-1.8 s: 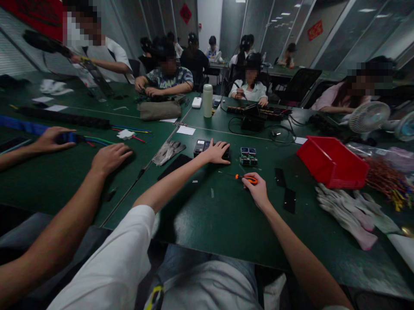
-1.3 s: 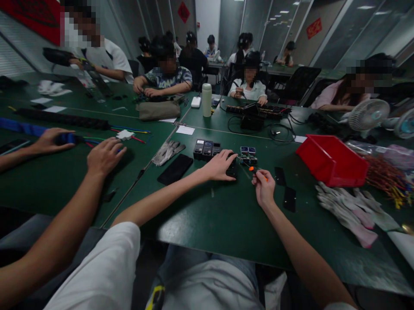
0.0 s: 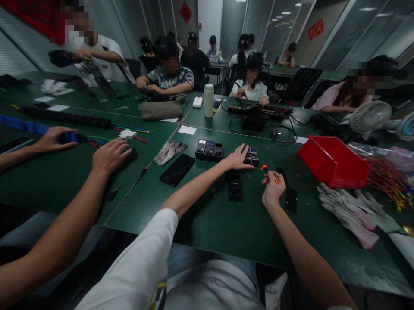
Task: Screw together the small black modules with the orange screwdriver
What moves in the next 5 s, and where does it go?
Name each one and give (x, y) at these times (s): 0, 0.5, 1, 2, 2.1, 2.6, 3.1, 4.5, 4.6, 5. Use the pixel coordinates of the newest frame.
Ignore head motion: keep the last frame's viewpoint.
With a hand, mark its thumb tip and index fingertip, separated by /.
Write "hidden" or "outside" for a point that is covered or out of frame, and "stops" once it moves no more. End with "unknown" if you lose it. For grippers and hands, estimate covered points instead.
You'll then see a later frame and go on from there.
orange-handled screwdriver: (266, 169) (268, 169) (249, 171) (242, 175) (241, 174) (246, 169) stops
black module housing: (235, 187) (235, 187) (235, 187) (235, 187) (235, 187) (235, 186) (234, 182) (229, 174) stops
green circuit board with small display: (246, 156) (245, 153) (221, 166) (219, 178) (219, 178) (217, 174) (221, 172) stops
left hand: (253, 168)/(249, 146) (251, 163)/(247, 143) (227, 180)/(223, 154) (219, 192)/(220, 166) (220, 193)/(221, 167) (220, 190)/(218, 163) (217, 162)/(223, 161) (221, 160)/(230, 162) (221, 160)/(230, 163) (224, 166)/(229, 163)
right hand: (271, 171)/(271, 173) (273, 172)/(273, 172) (255, 174)/(256, 173) (248, 179)/(248, 176) (246, 180)/(246, 174) (232, 199)/(237, 172) (230, 196)/(241, 171) (225, 189)/(236, 162) unknown

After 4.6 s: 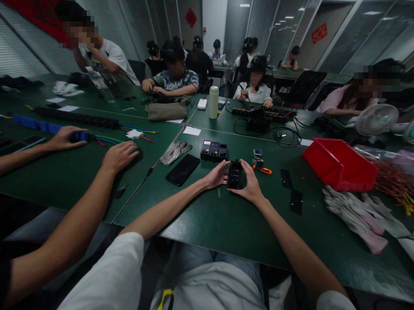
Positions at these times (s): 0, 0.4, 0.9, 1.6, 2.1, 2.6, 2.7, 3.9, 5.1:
left hand: (227, 161)/(235, 163) (230, 167)/(234, 164) (235, 177)/(235, 164) stops

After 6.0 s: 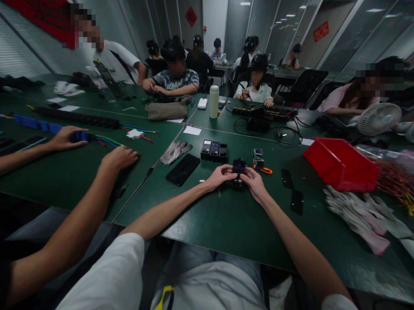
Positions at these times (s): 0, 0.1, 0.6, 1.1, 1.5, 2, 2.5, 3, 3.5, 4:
right hand: (241, 176)/(242, 169) (241, 176)/(242, 169) (240, 176)/(245, 168) (238, 181)/(239, 171) (248, 171)/(245, 166) (246, 173)/(247, 168) stops

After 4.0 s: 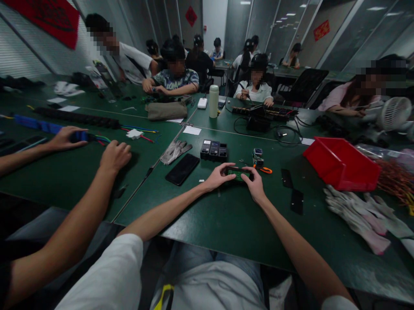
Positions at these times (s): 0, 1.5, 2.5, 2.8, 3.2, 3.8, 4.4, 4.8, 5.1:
orange-handled screwdriver: (258, 168) (258, 168) (258, 168) (258, 168) (258, 168) (258, 168) (258, 168) (256, 169) (253, 177)
left hand: (236, 177)/(237, 165) (235, 180)/(238, 170) (235, 179)/(234, 170) (235, 178)/(234, 170) (235, 177)/(233, 170) (233, 173)/(231, 169) (230, 168)/(228, 167) stops
right hand: (243, 175)/(243, 169) (242, 177)/(243, 169) (242, 177)/(244, 169) (242, 176)/(244, 169) (242, 176)/(244, 170) (244, 174)/(244, 168) (256, 170)/(254, 166) (260, 172)/(264, 166) (253, 174)/(255, 172)

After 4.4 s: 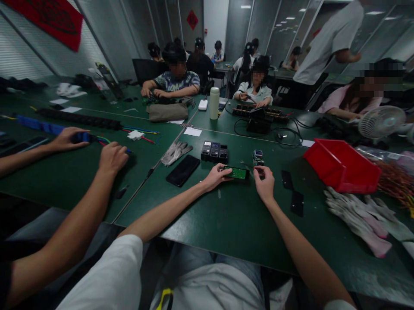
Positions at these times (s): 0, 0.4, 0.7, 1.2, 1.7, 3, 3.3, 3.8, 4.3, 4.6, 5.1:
orange-handled screwdriver: (258, 170) (256, 170) (253, 178) (250, 176) stops
flat black cover plate: (298, 204) (298, 204) (298, 204) (298, 204) (298, 204) (298, 204) (298, 204) (298, 204) (298, 204) (297, 202) (262, 209)
right hand: (256, 171)/(255, 167) (260, 173)/(264, 167) (254, 176)/(255, 173) (254, 175)/(255, 173) (251, 176)/(251, 172) (242, 178)/(244, 178) (237, 180)/(240, 175) (237, 179)/(241, 176) (252, 178)/(252, 176) (290, 201)/(296, 193) (262, 223)/(260, 208)

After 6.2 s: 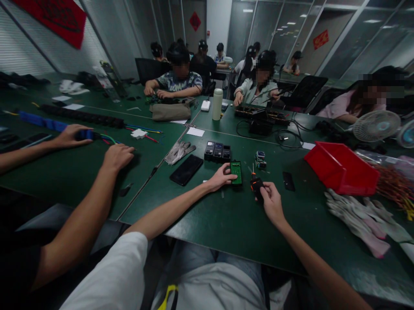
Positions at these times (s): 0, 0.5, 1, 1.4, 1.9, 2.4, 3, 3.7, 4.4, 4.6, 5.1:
flat black cover plate: (258, 189) (247, 174) (245, 175) (245, 176) (246, 175) (244, 175) (245, 176) (244, 177) (241, 175) stops
right hand: (262, 188)/(260, 186) (252, 173)/(250, 169) (242, 178)/(248, 169) (242, 179)/(247, 170) (243, 177)/(247, 174) (242, 177)/(246, 174) (243, 177)/(246, 175) (241, 179)/(244, 175) (243, 184)/(249, 168) (244, 184)/(249, 170) (250, 180)/(251, 168)

